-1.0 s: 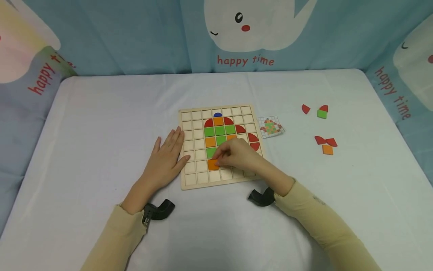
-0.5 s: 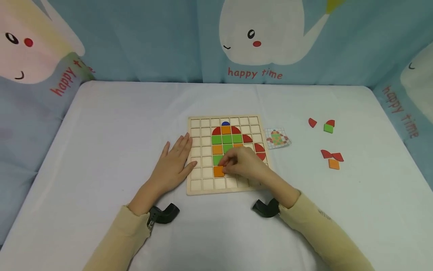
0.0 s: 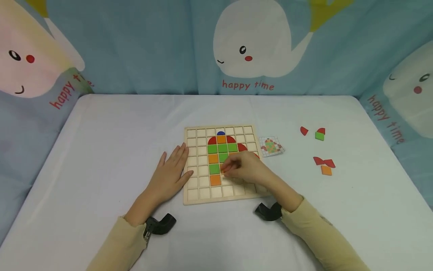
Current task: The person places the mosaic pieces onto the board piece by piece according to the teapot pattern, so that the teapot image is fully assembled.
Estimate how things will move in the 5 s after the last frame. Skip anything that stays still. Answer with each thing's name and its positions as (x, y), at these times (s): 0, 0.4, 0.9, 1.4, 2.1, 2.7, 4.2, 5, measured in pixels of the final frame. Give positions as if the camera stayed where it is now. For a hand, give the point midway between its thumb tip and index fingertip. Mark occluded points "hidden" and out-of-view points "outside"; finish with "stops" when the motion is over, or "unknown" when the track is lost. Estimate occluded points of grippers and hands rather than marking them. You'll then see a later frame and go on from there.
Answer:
right hand: (220, 174) (243, 162) (266, 151) (288, 144) (316, 140) (325, 138) (321, 132) (321, 133)

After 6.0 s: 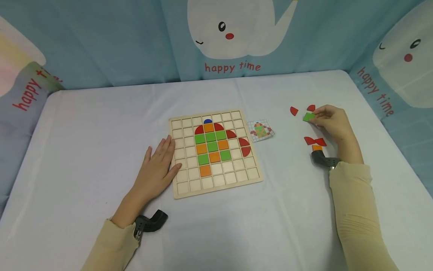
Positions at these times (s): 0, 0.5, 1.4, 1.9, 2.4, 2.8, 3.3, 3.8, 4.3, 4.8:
green square tile: (309, 117) (313, 109) (295, 109) (288, 113) (271, 122) (253, 135) (241, 146) (229, 162) (222, 166) (218, 168)
right hand: (310, 116) (313, 107) (294, 106) (286, 111) (269, 120) (251, 133) (238, 146) (226, 162) (220, 166) (215, 168)

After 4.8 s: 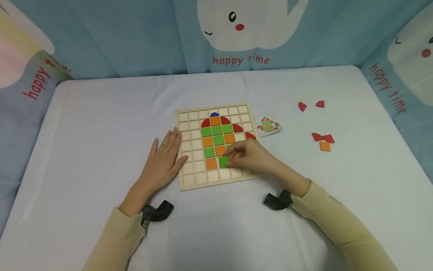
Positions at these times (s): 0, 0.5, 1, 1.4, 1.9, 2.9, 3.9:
right hand: (222, 162) (223, 160) (223, 159) (224, 159) (230, 157) (296, 140) (328, 140)

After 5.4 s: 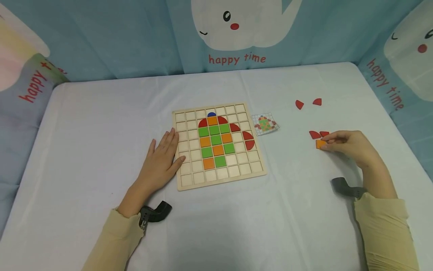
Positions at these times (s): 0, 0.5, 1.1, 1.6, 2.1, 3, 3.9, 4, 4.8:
orange square tile: (321, 145) (321, 145) (319, 144) (320, 145) (317, 145) (310, 144) (302, 146) (302, 147) (264, 155)
right hand: (322, 143) (321, 144) (319, 144) (318, 145) (314, 147) (306, 146) (297, 149) (297, 149) (260, 157)

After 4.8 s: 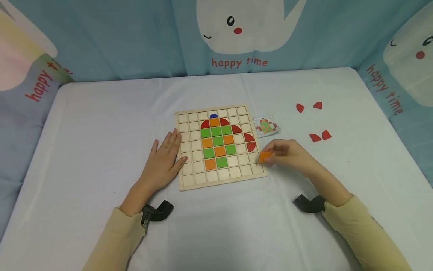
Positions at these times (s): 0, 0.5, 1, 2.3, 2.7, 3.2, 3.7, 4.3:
orange square tile: (265, 157) (251, 160) (236, 160) (233, 161) stops
right hand: (261, 158) (246, 161) (235, 161) (234, 159) (234, 159) (241, 159) (266, 152) (286, 140)

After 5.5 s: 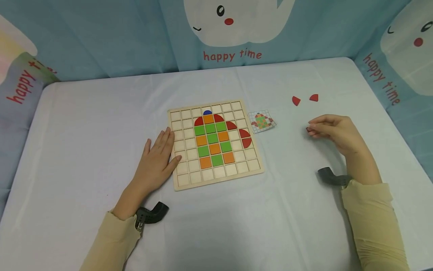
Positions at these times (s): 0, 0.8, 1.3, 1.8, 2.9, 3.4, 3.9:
right hand: (308, 125) (319, 121) (327, 122) (326, 125) (321, 129) (320, 131) (318, 130)

